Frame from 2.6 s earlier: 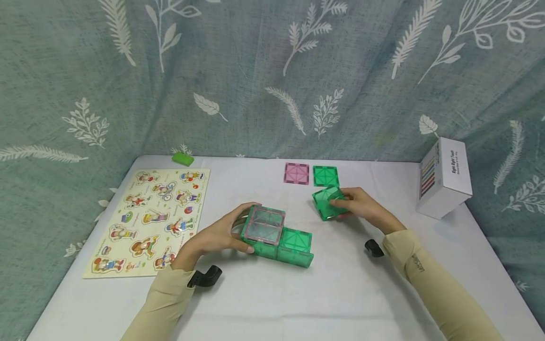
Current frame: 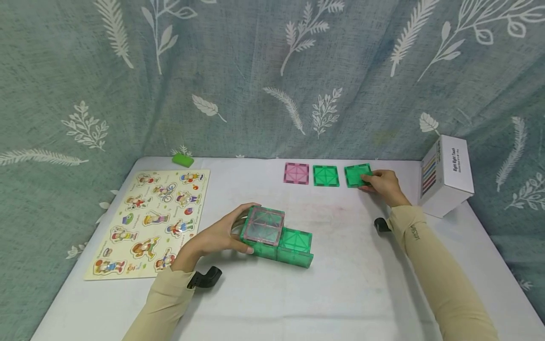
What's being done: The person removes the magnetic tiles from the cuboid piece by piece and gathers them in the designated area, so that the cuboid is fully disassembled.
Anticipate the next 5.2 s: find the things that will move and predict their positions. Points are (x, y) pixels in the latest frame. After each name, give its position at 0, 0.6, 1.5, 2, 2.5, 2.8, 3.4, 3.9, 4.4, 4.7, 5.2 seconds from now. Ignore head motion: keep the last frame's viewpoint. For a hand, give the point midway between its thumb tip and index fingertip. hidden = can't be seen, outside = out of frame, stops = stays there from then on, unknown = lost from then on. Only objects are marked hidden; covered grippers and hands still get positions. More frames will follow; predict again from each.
right hand: (358, 173) (356, 174) (355, 180) (354, 181) (354, 182) (354, 181) (354, 181) (355, 181) (355, 181) (360, 174) (326, 175)

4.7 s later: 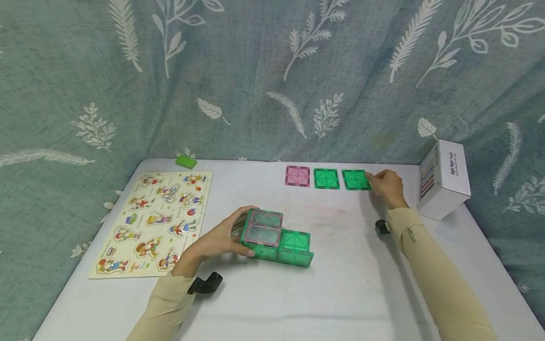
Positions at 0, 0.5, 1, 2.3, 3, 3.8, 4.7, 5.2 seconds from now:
green square magnetic tile: (295, 258) (295, 258) (295, 258) (287, 248) stops
right hand: (360, 177) (327, 177) (293, 199) (262, 253) (271, 256) (268, 258) (273, 258) (273, 258)

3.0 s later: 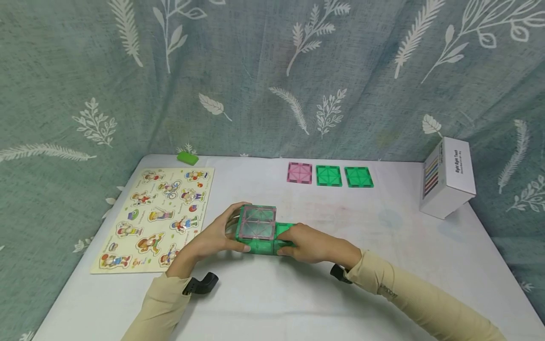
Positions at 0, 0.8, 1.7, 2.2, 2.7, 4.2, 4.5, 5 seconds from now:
green square magnetic tile: (288, 246) (288, 247) (287, 247) (290, 247) (299, 257) (325, 265) (322, 239) (310, 215)
green and pink magnetic tile cuboid: (256, 228) (257, 229) (256, 229) (256, 229) (255, 229) (245, 233) stops
left hand: (240, 225) (240, 225) (240, 225) (239, 225) (239, 225) (228, 230) stops
right hand: (272, 254) (270, 256) (274, 256) (274, 255) (281, 261) (306, 249) (310, 228) (302, 200)

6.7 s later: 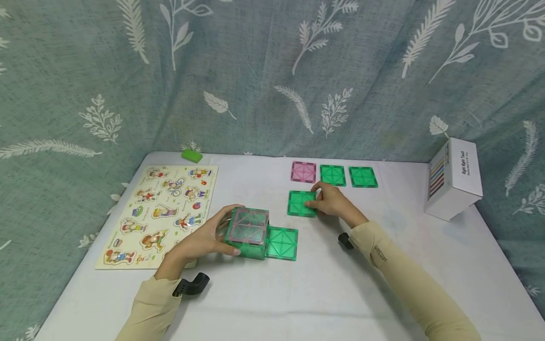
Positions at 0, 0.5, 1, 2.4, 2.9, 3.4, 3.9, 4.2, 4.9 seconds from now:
right hand: (298, 197) (297, 198) (297, 196) (297, 185) (284, 200) (274, 233) (270, 241) stops

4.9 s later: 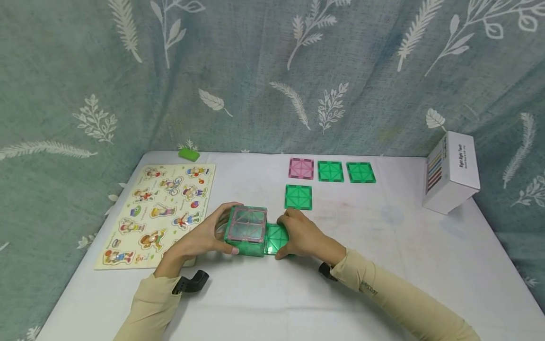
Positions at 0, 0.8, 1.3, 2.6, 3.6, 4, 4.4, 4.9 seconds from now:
green square magnetic tile: (278, 239) (277, 239) (279, 238) (280, 240) (294, 238) (309, 228) (326, 212) (337, 200)
right hand: (267, 240) (266, 239) (266, 236) (264, 230) (282, 224) (298, 212) (315, 197) (327, 186)

